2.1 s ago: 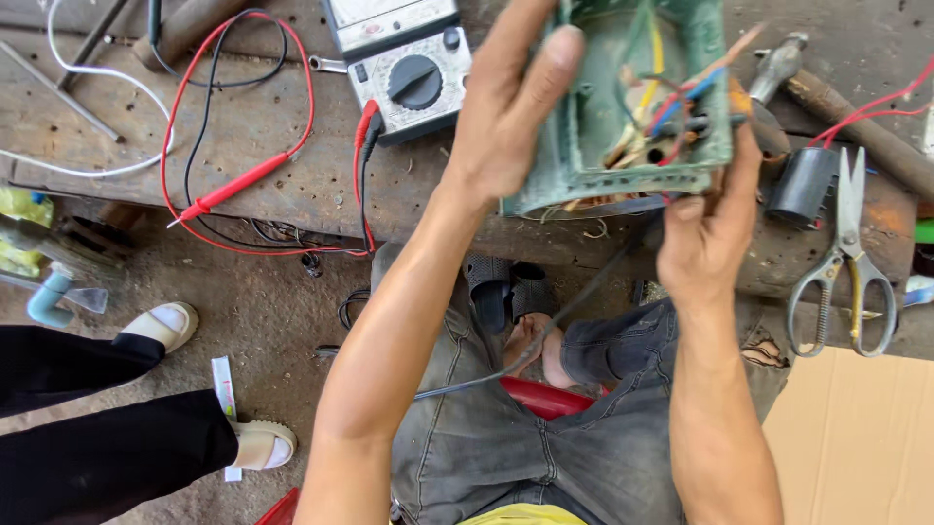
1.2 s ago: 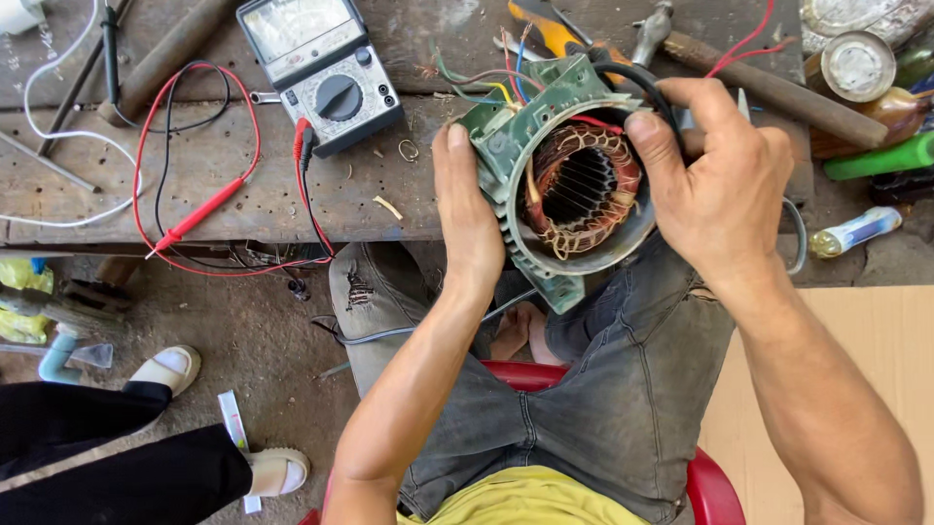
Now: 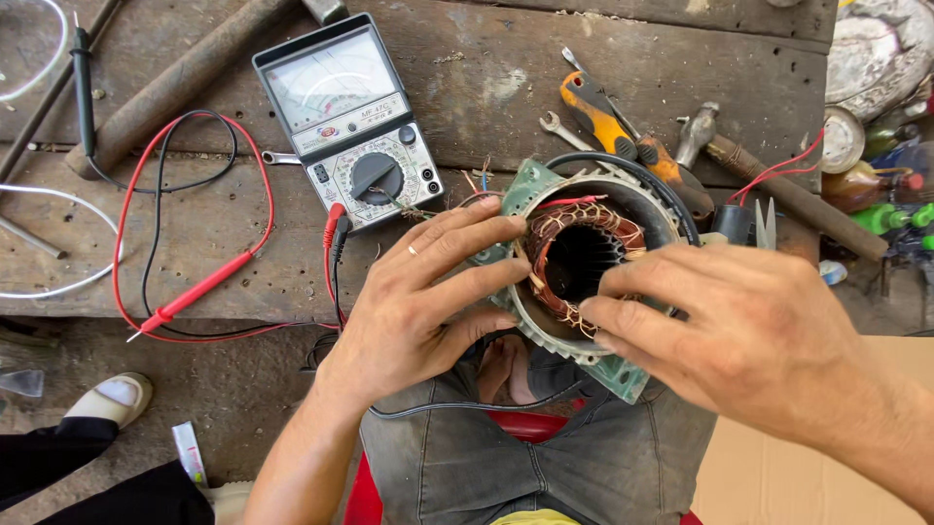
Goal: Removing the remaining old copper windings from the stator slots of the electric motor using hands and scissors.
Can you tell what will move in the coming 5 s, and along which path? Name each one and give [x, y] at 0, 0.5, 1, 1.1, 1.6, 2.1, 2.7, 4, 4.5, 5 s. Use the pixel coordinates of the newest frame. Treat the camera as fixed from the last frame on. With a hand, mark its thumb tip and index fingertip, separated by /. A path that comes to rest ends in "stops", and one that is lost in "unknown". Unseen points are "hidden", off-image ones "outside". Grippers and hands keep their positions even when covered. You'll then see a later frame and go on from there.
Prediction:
green motor stator with copper windings: [584, 262] [597, 255] [603, 256] [606, 252] [600, 254] [601, 258] [604, 259] [619, 262] stops
left hand: [516, 319]/[526, 265] [525, 319]/[557, 265] [530, 318]/[560, 264] [529, 317]/[560, 264] [528, 319]/[558, 268] [530, 324]/[559, 255] [555, 284]/[547, 287] [591, 300]/[571, 302] [566, 291]/[574, 287] [594, 312]/[578, 299]
right hand: [595, 322]/[593, 305] [593, 330]/[583, 304] [604, 324]/[600, 309] [614, 323]/[596, 309] [592, 319]/[600, 299] [594, 310]/[599, 304] [595, 314]/[603, 307] [619, 322]/[615, 312] [631, 320]/[622, 316] [631, 318]/[620, 316]

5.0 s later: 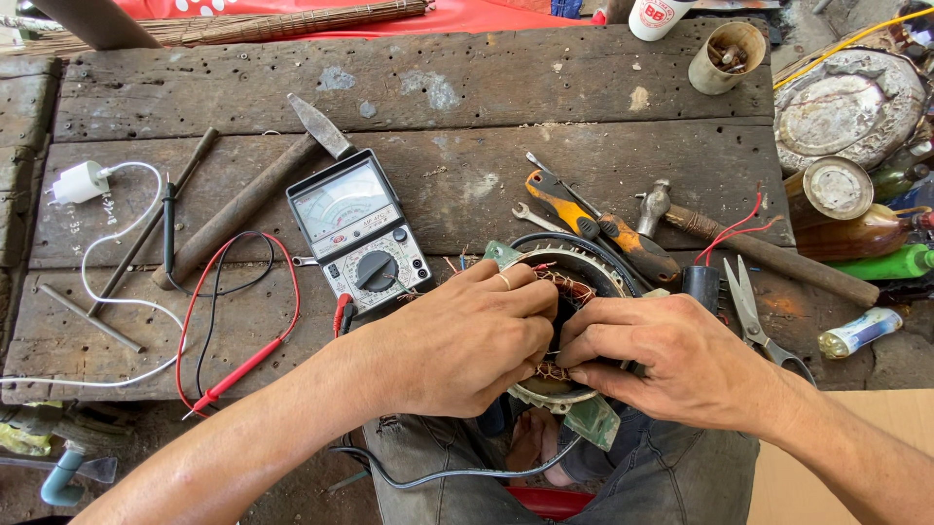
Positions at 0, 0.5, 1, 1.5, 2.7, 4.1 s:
large metal scissors: [754, 334] [754, 334] [754, 334] [754, 334] [754, 334] [782, 346]
left hand: [537, 367]/[525, 357] [524, 377]/[518, 359] [531, 366]/[524, 366] [547, 362]/[513, 378] [528, 355]/[514, 361] [513, 362]/[508, 361]
right hand: [575, 372]/[566, 370] [576, 416]/[565, 374] [585, 418]/[578, 371] [585, 410]/[576, 365] [580, 409]/[564, 368] [707, 332]/[717, 277]

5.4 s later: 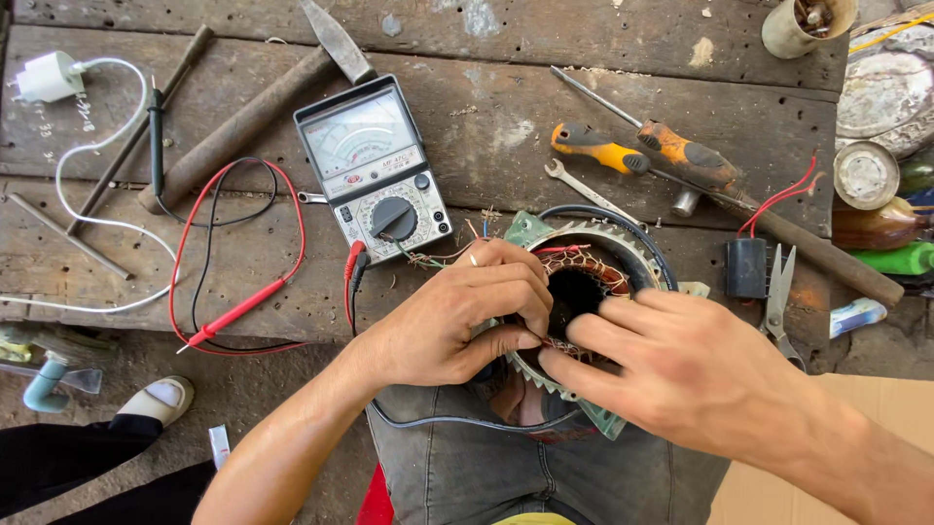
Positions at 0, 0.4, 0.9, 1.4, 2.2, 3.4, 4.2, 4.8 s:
green motor stator with copper windings: [581, 299] [571, 301] [572, 305] [567, 306] [559, 307] [587, 312] stops
large metal scissors: [773, 321] [773, 321] [773, 321] [773, 321] [773, 321] [800, 373] [722, 444] [680, 442]
left hand: [537, 341]/[539, 339] [532, 337]/[533, 341] [533, 337]/[533, 341] [535, 332]/[532, 337] [533, 333]/[528, 338] [565, 357]/[550, 354] [615, 312]/[631, 316] [598, 312]/[606, 321]
right hand: [578, 360]/[561, 361] [604, 312]/[608, 312] [596, 351]/[592, 319] [572, 364]/[577, 345] [633, 317]/[644, 316] [767, 392]/[818, 366] [788, 504]/[746, 408] [703, 522]/[713, 417]

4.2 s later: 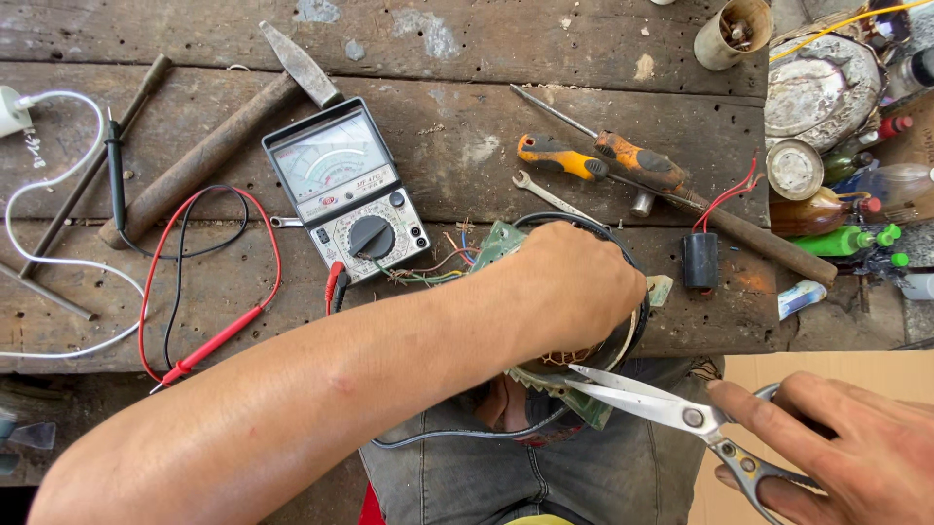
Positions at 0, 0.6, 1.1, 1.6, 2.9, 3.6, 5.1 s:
large metal scissors: [698, 419] [663, 423] [643, 422] [673, 424] [691, 377] [701, 371] [709, 349]
left hand: [591, 306]/[605, 310] [575, 309]/[582, 316] [519, 398]/[553, 326] [562, 402]/[566, 326] [549, 378]/[563, 335] [547, 349]/[579, 319] [548, 340]/[575, 323]
right hand: [759, 470]/[714, 386] [688, 492]/[687, 395] [708, 450]/[664, 399] [745, 482]/[697, 402] [728, 372]/[701, 362] [724, 337]/[705, 338] [754, 332]/[730, 312]

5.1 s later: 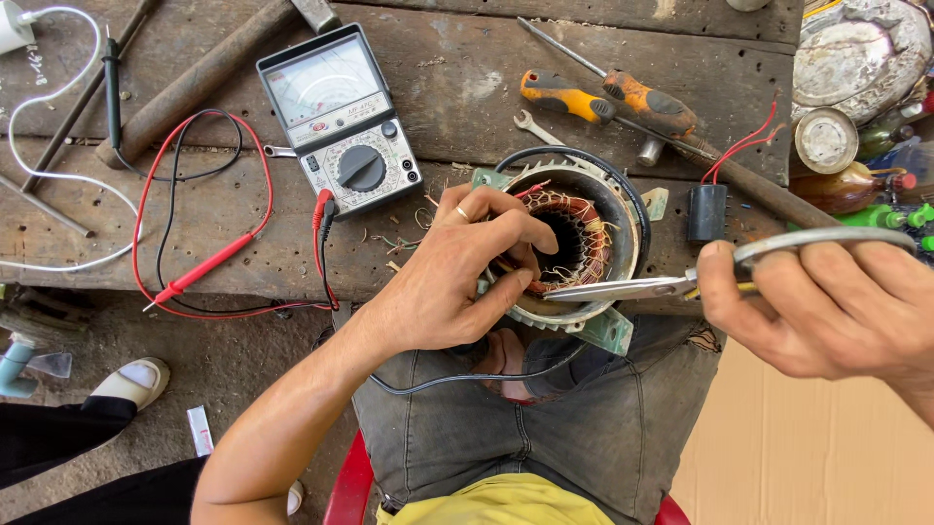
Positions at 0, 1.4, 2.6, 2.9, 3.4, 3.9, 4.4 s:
large metal scissors: [689, 284] [672, 310] [666, 323] [690, 311] [667, 343] [635, 338] [615, 334]
left hand: [521, 269]/[550, 251] [535, 272]/[545, 280] [537, 290]/[532, 276] [531, 286]/[530, 279] [529, 289]/[524, 290] [541, 275]/[541, 259] [534, 268]/[540, 264]
right hand: [741, 271]/[718, 251] [733, 273]/[737, 294] [715, 300]/[689, 310] [741, 292]/[751, 281] [743, 373]/[715, 312] [673, 352]/[644, 302] [666, 352]/[669, 317]

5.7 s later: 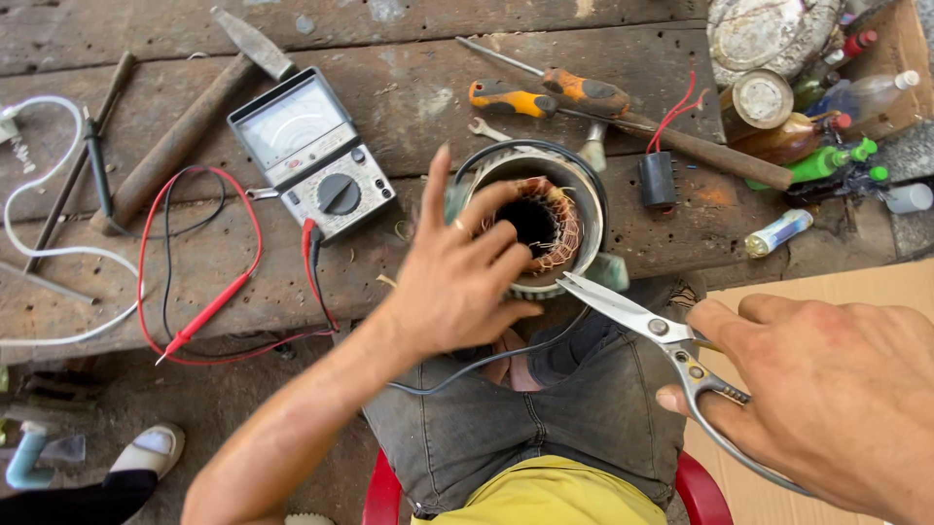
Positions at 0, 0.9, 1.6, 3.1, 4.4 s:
green motor stator with copper windings: [531, 222] [536, 238] stops
large metal scissors: [660, 328] [641, 350] [645, 354] [659, 326] [644, 353]
left hand: [540, 307]/[512, 266] [537, 291]/[545, 288] [535, 290]/[540, 292] [544, 286]/[544, 288] [549, 297]/[546, 295]
right hand: [660, 399]/[715, 349] [691, 405]/[711, 384] [722, 383]/[709, 367] [755, 342]/[732, 338] [686, 392]/[711, 391]

